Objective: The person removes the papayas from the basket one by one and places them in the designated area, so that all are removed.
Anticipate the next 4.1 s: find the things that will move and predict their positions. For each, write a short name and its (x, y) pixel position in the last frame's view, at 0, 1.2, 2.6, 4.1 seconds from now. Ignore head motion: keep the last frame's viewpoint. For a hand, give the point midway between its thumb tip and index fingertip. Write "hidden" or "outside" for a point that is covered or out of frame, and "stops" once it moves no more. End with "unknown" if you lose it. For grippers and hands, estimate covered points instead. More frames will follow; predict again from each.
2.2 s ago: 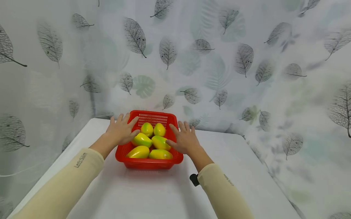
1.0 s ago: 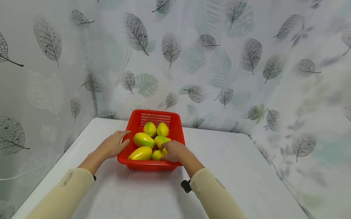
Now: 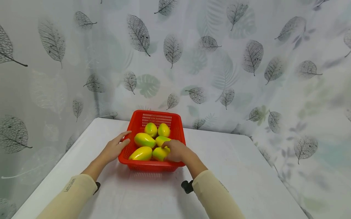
yellow-green papaya: (161, 155) (195, 135) (195, 145) (196, 147)
right hand: (164, 154) (198, 133) (198, 145) (174, 129)

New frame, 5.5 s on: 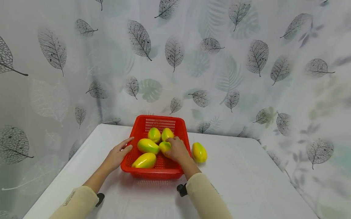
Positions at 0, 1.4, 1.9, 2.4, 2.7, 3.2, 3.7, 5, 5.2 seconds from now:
yellow-green papaya: (166, 148) (165, 147) (166, 141) (169, 134) (174, 130) (184, 128) (197, 129) (215, 144) (215, 145)
right hand: (166, 147) (166, 146) (167, 141) (171, 134) (175, 130) (186, 128) (199, 128) (219, 142) (219, 143)

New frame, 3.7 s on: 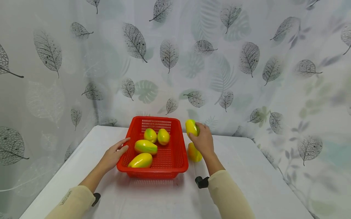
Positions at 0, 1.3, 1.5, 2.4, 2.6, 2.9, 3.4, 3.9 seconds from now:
yellow-green papaya: (191, 128) (210, 143) (210, 144) (208, 150) stops
right hand: (194, 128) (213, 141) (214, 142) (212, 150) stops

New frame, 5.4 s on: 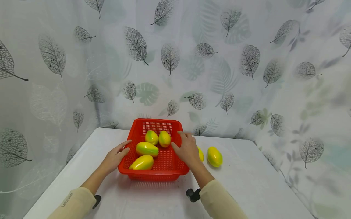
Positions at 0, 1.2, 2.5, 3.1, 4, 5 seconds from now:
yellow-green papaya: (142, 163) (142, 163) (141, 163) (140, 163) (140, 163) (147, 156)
right hand: (176, 137) (152, 150) (145, 160) (143, 162) (143, 164) (150, 154)

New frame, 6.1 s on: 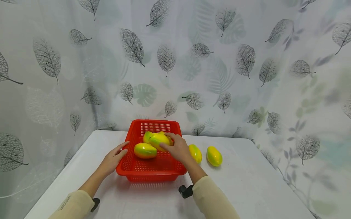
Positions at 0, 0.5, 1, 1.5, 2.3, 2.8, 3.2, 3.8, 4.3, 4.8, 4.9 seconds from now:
yellow-green papaya: (160, 142) (168, 136) (180, 135) (190, 135) (210, 137) (221, 141) (225, 144) (229, 152) (227, 155) (224, 155) (227, 157)
right hand: (163, 139) (172, 134) (184, 133) (195, 133) (218, 135) (229, 140) (234, 144) (238, 153) (235, 157) (233, 153) (231, 151)

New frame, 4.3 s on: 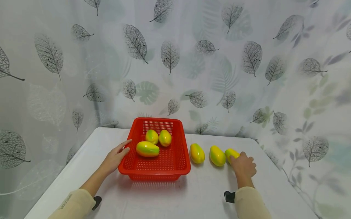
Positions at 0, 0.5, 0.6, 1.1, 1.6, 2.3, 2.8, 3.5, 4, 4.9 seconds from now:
right hand: (239, 157) (236, 153) (235, 151) (221, 140) (205, 132) (185, 128) (174, 125) (165, 121) (158, 125) (150, 146)

